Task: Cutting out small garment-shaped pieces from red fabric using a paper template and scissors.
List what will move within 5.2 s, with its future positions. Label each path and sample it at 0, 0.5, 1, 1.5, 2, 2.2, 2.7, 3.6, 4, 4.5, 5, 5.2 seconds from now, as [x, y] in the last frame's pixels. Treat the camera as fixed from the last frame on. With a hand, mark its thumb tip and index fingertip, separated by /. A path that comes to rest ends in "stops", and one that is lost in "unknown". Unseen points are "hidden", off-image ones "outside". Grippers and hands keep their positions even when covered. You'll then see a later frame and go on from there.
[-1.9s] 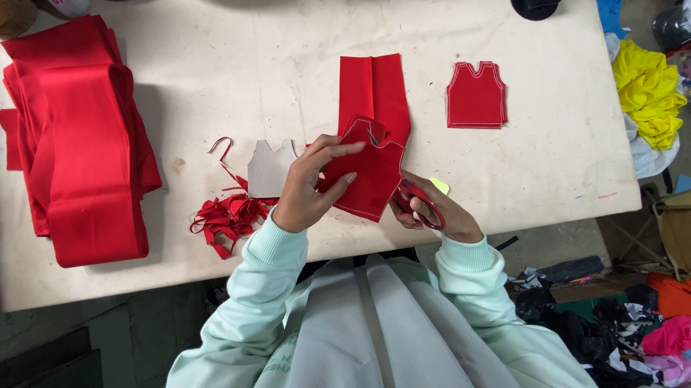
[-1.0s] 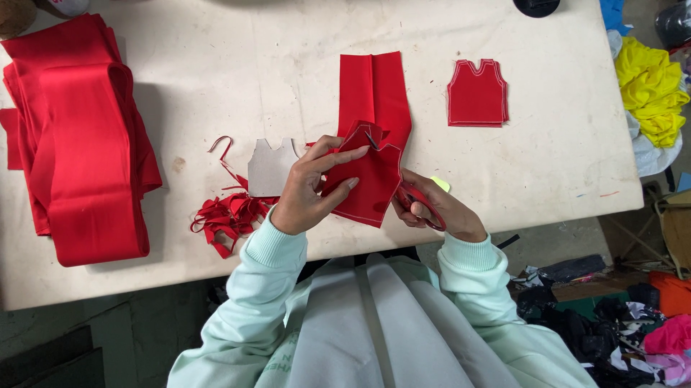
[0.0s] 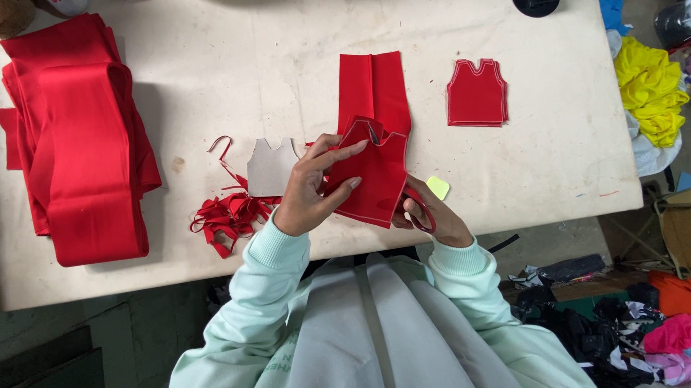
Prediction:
red fabric piece with white vest outline: [370, 176] [371, 174] [369, 169] [366, 168] [366, 169] [365, 168] [367, 173] [368, 175] [363, 170] [359, 160] [355, 158] [345, 157]
red-handled scissors: [408, 192] [408, 191] [405, 189] [400, 188] [400, 187] [401, 187] [405, 187] [407, 187] [404, 182] [397, 173] stops
left hand: [358, 182]/[361, 145] [360, 182]/[363, 145] [363, 179]/[364, 142] [364, 180]/[359, 138] [366, 181]/[363, 138] [364, 181]/[361, 139] [365, 186]/[365, 144] [365, 187]/[367, 146] [360, 177]/[356, 148] [330, 159]/[316, 144] [325, 158]/[324, 142] [339, 162]/[316, 136]
right hand: [405, 203]/[369, 178] [405, 199]/[372, 185] [402, 191]/[369, 184] [395, 189]/[367, 189] [394, 187]/[369, 187] [393, 187]/[370, 186] [395, 184]/[374, 184] [395, 185]/[376, 184] [395, 187]/[377, 184] [395, 179]/[373, 173] [393, 182]/[372, 174] [393, 184]/[376, 181]

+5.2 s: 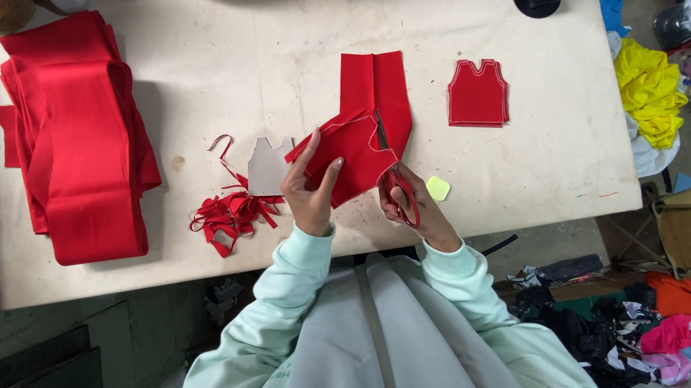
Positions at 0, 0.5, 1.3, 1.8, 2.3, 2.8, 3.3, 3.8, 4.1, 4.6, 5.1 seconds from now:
red fabric piece with white vest outline: [345, 156] [333, 155] [331, 153] [333, 153] [334, 154] [332, 156] [329, 156] [324, 164] [327, 162] stops
red-handled scissors: [393, 171] [393, 173] [390, 171] [390, 172] [393, 171] [394, 173] [396, 174] [406, 189] stops
left hand: [339, 162]/[317, 136] [326, 159]/[308, 129] [322, 156]/[305, 126] [324, 157]/[308, 127] [331, 160]/[315, 128] [326, 161]/[314, 128] [320, 159]/[312, 126] [321, 163]/[328, 125] [324, 158]/[330, 119] [324, 163]/[331, 124] [327, 167]/[336, 126]
right hand: [394, 184]/[376, 181] [398, 199]/[385, 187] [393, 191]/[385, 187] [392, 188]/[380, 185] [394, 185]/[384, 183] [397, 187]/[384, 183] [399, 193]/[391, 190] [415, 211]/[409, 205] [421, 212]/[409, 205] [419, 212]/[405, 203] [423, 216]/[406, 205]

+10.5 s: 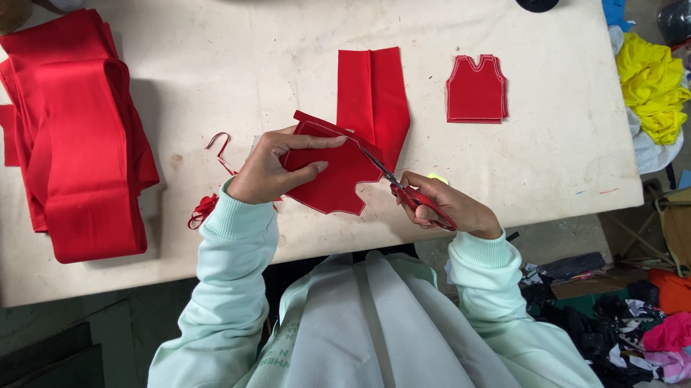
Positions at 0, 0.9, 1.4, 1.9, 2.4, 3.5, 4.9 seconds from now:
red fabric piece with white vest outline: [334, 166] [335, 168] [336, 169] [337, 168] [339, 169] [340, 171] [341, 130]
red-handled scissors: [397, 185] [396, 185] [395, 183] [393, 182] [394, 181] [394, 183] [388, 165]
left hand: [322, 173]/[336, 142] [324, 173]/[339, 142] [328, 171]/[344, 140] [327, 171]/[345, 141] [331, 171]/[348, 139] [337, 173]/[355, 138] [355, 143]/[335, 115]
right hand: [414, 213]/[402, 201] [408, 210]/[398, 201] [408, 209]/[397, 203] [414, 211]/[397, 203] [408, 208]/[396, 203] [404, 204]/[377, 196] [383, 179]/[370, 175]

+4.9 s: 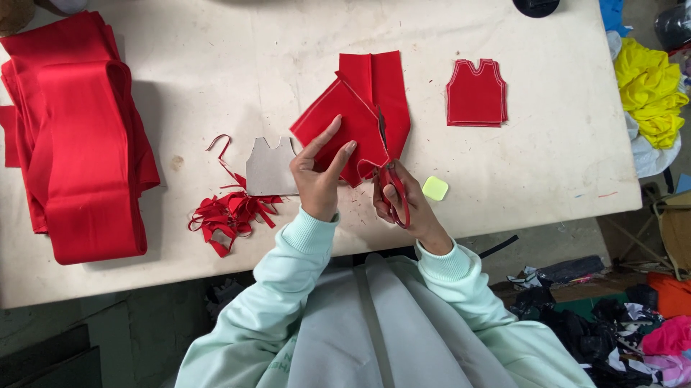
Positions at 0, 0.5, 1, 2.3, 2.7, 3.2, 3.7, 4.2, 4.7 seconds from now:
red fabric piece with white vest outline: [343, 133] [334, 129] [325, 127] [324, 128] [328, 130] [327, 129] [333, 133] [332, 133] [337, 138]
left hand: [357, 145]/[338, 117] [354, 146]/[338, 118] [343, 144]/[325, 112] [341, 148]/[329, 111] [344, 151]/[333, 115] [343, 151]/[332, 114] [350, 155]/[339, 117] [348, 154]/[338, 115] [353, 161]/[344, 121]
right hand: [385, 181]/[372, 177] [392, 190]/[374, 181] [389, 195]/[377, 186] [387, 194]/[382, 186] [392, 195]/[380, 189] [391, 191]/[381, 187] [394, 188]/[381, 185] [393, 189]/[384, 187] [398, 192]/[382, 185]

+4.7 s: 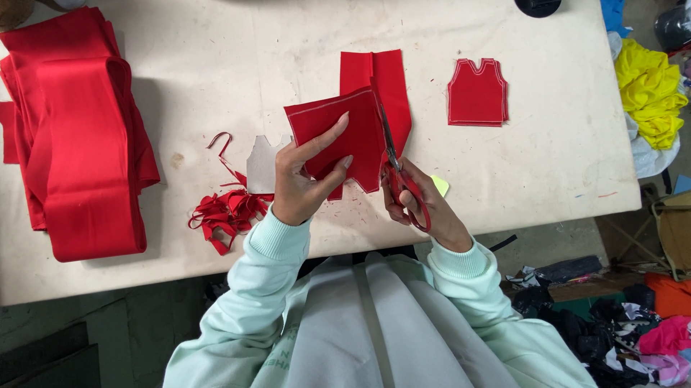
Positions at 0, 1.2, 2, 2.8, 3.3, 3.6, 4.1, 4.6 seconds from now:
red fabric piece with white vest outline: [339, 137] [342, 138] [344, 140] [347, 145] [350, 149] stops
left hand: [355, 160]/[346, 120] [355, 162]/[349, 122] [357, 163]/[351, 124] [360, 168]/[355, 129] [362, 172]/[357, 131] stops
right hand: [400, 191]/[383, 184] [404, 188]/[387, 188] [406, 190]/[385, 186] [407, 187]/[385, 184] [410, 190]/[382, 181] [411, 191]/[375, 169] [407, 185]/[386, 182] [410, 181]/[388, 180]

